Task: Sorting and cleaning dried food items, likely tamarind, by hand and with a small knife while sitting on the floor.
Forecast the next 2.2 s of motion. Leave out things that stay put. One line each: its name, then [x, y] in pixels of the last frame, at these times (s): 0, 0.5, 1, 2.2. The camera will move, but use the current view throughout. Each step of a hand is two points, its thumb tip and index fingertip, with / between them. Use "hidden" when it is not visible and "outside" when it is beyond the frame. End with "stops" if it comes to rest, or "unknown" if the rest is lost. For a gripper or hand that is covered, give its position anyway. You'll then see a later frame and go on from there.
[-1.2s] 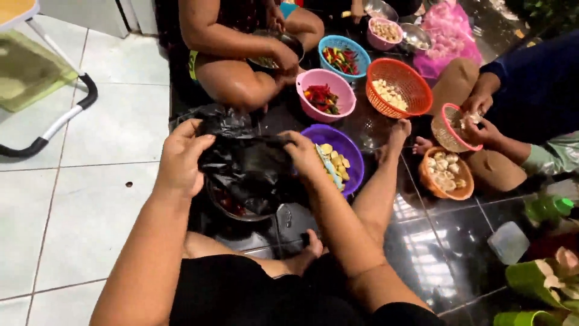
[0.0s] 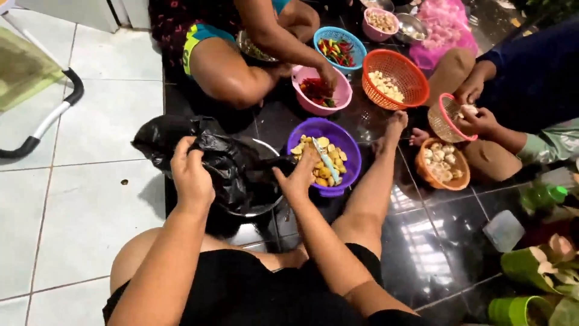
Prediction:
black plastic bag: [220, 165] [229, 147] [270, 149] [250, 159]
left hand: [200, 149]/[207, 144] [170, 160]/[172, 157] [239, 179]/[204, 145] [203, 150]/[212, 130]
right hand: [273, 168]/[310, 145] [287, 157]/[286, 156] [308, 138]/[303, 138] [272, 159]/[275, 145]

